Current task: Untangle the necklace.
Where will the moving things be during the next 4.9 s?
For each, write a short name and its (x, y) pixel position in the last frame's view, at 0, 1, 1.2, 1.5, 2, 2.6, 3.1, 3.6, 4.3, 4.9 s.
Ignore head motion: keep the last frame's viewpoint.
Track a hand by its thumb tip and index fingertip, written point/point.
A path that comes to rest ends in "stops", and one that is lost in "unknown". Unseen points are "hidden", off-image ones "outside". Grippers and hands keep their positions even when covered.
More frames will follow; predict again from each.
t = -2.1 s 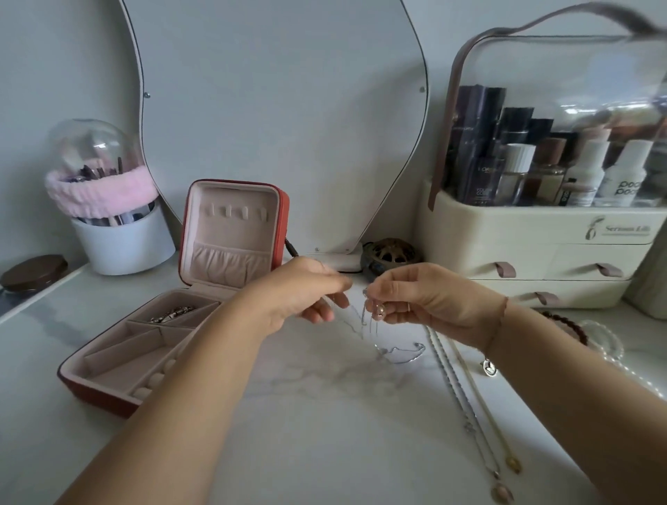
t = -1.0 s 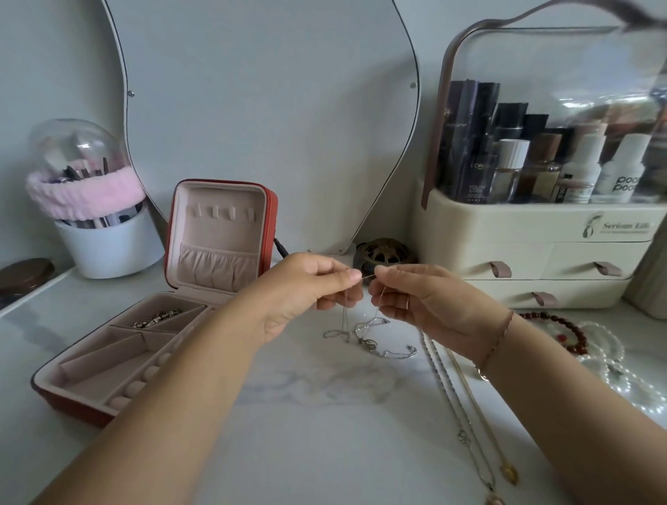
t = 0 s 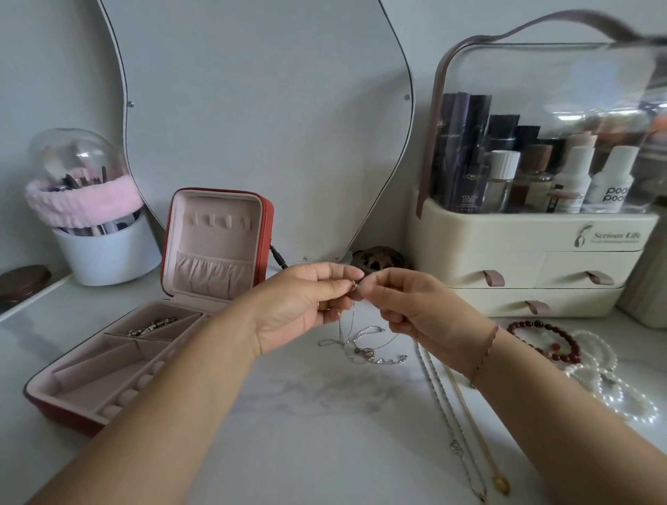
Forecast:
thin silver necklace with oval pendant: (354, 321) (358, 315) (356, 314) (357, 315) (361, 309) (363, 313) (359, 317) (364, 314) (361, 316) (370, 314)
left hand: (350, 286)/(365, 277) (350, 276)/(360, 286) (350, 272)/(359, 283) (355, 276)/(361, 284) (333, 266)/(332, 275) (363, 283)/(363, 281) (349, 276)/(354, 281) (368, 275)/(365, 281) (357, 278)/(360, 291) (351, 276)/(355, 285)
right hand: (356, 288)/(361, 294) (366, 280)/(369, 286) (357, 276)/(365, 283) (361, 283)/(367, 287) (368, 286)/(361, 277) (366, 282)/(362, 276) (362, 286)/(356, 285) (364, 284)/(361, 279) (374, 278)/(368, 261) (384, 261)/(380, 250)

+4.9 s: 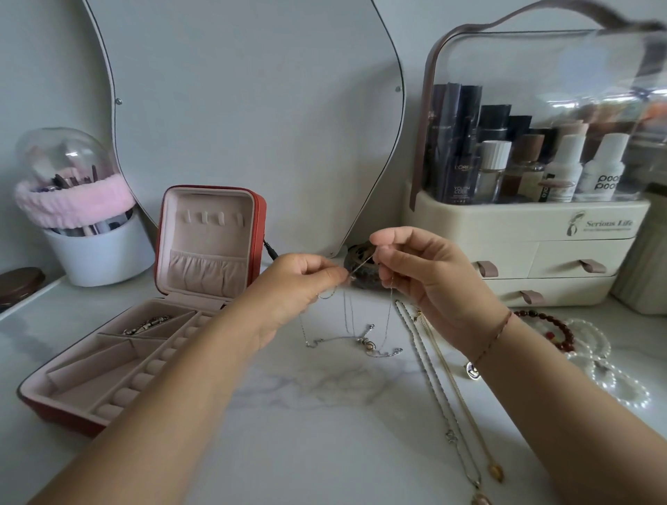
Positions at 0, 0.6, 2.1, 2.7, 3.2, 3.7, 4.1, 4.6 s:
thin silver necklace with oval pendant: (365, 307) (380, 298) (365, 241) (387, 241) (421, 224) (417, 357) (403, 384) (412, 395)
left hand: (345, 270)/(349, 279) (304, 262)/(289, 284) (377, 283)/(378, 259) (416, 143)/(412, 154) (426, 52)/(423, 66) (379, 229)/(380, 235) (381, 286)/(378, 290) (389, 295)/(383, 300)
right hand: (377, 254)/(372, 243) (437, 220)/(432, 188) (384, 149)/(382, 127) (391, 112)/(395, 95) (400, 350)/(392, 360) (418, 479)/(439, 493) (428, 490)/(427, 493) (444, 492)/(445, 502)

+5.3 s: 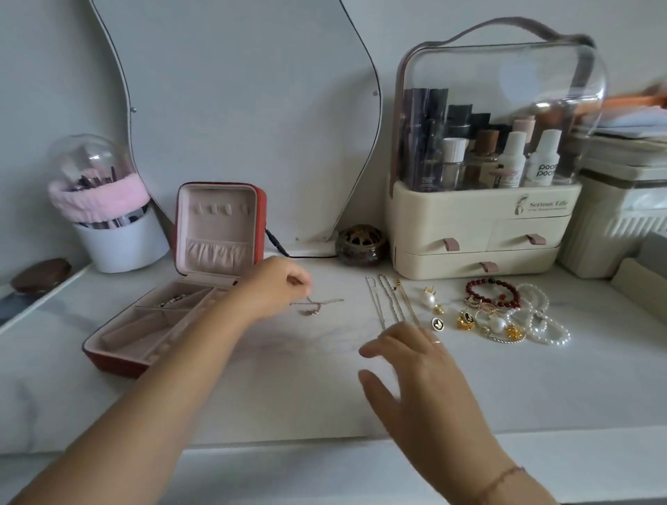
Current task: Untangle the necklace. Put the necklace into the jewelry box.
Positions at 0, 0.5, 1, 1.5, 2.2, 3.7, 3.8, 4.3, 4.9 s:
red jewelry box: (191, 281) (191, 281) (191, 281) (191, 281) (191, 281) (190, 288) (200, 289) (277, 288) (301, 288)
thin silver necklace with small pendant: (316, 305) (295, 305) (331, 341) (360, 341) (374, 340) (363, 342) stops
left hand: (307, 291)/(315, 290) (284, 309)/(294, 282) (317, 293)/(316, 301) (348, 289)/(353, 276) (364, 290)/(364, 266) (146, 300)/(153, 304) (156, 300)/(166, 310) (230, 319)/(248, 302) (264, 306)/(265, 292)
right hand: (359, 361)/(355, 349) (299, 339)/(303, 321) (320, 458)/(340, 396) (336, 491)/(362, 404) (350, 489)/(372, 400) (200, 338)/(217, 318) (243, 333)/(234, 319) (335, 335)/(329, 339) (368, 339)/(371, 324)

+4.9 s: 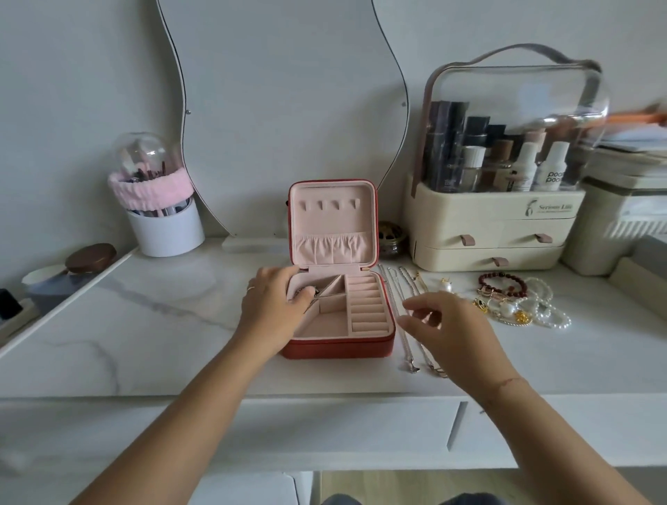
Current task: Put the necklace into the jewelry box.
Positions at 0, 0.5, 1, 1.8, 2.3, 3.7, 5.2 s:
thin silver necklace with small pendant: (397, 318) (397, 318) (405, 327) (385, 307) (360, 264) (318, 266) (323, 260)
left hand: (306, 286)/(305, 275) (433, 386)/(424, 364) (426, 384)/(425, 376) (369, 324)/(376, 313) (346, 315)/(354, 302) (298, 198)/(296, 202) (319, 228)/(308, 239)
right hand: (400, 314)/(401, 303) (441, 358)/(442, 355) (453, 378)/(434, 379) (396, 276)/(383, 277) (367, 208)/(361, 207) (319, 190)/(325, 197) (325, 282)/(326, 291)

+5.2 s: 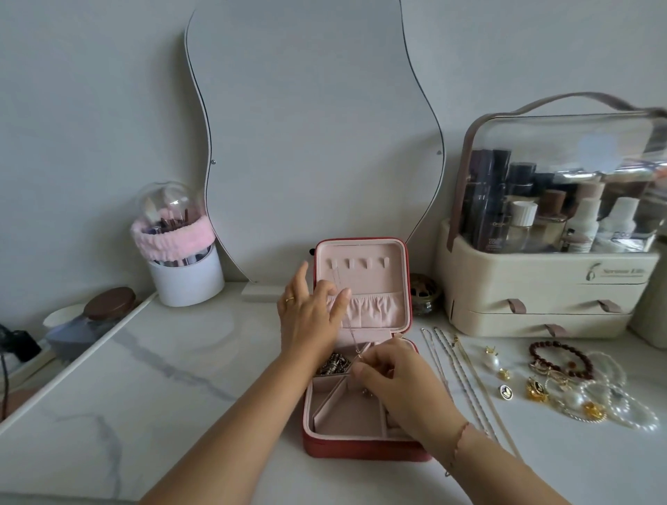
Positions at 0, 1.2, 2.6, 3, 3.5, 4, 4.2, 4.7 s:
thin silver necklace with oval pendant: (441, 370) (441, 370) (469, 397) (430, 347) (388, 325) (373, 311) stops
thin silver necklace with small pendant: (350, 323) (354, 289) (332, 272) stops
left hand: (346, 291)/(333, 296) (339, 289)/(339, 293) (501, 446)/(499, 441) (426, 401)/(426, 400) (383, 281)/(387, 285) (364, 280)/(371, 282) (368, 282)/(375, 285) (366, 271)/(372, 282)
right hand: (354, 360)/(355, 370) (398, 284)/(387, 282) (498, 436)/(469, 448) (422, 310)/(407, 314) (374, 274)/(355, 276) (382, 264)/(367, 268) (374, 270)/(368, 276) (366, 278)/(358, 277)

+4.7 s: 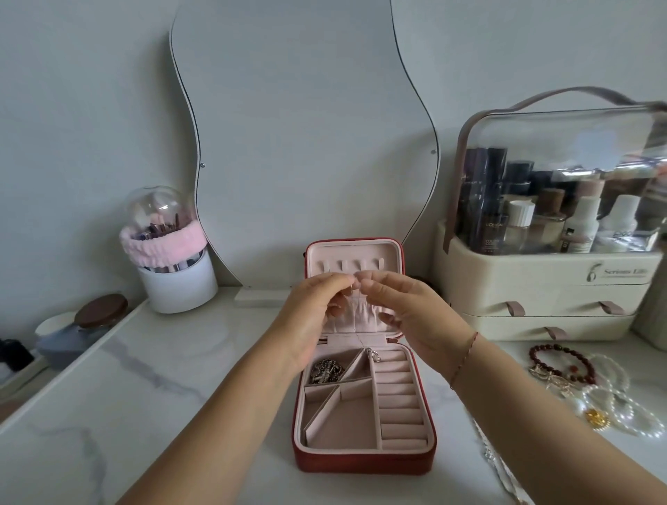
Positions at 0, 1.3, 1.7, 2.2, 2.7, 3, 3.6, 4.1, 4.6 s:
thin silver necklace with oval pendant: (364, 318) (346, 302) (342, 305) (354, 310) (351, 287) (345, 276) (344, 283) stops
silver necklace with pink pearl pendant: (489, 452) (489, 452) (489, 452) (489, 452) (489, 452) (489, 452) (489, 452) (489, 452) (510, 470)
left hand: (358, 276)/(363, 287) (321, 250)/(320, 260) (332, 292)/(334, 296) (328, 295)/(344, 289) (335, 298)/(341, 315) (327, 296)/(345, 314) (384, 319)/(384, 324) outside/(534, 485) outside
right hand: (358, 283)/(350, 283) (361, 253)/(364, 261) (353, 284)/(358, 304) (364, 309)/(356, 328) (378, 283)/(369, 301) (356, 237)/(345, 252) (448, 306)/(427, 321) outside outside

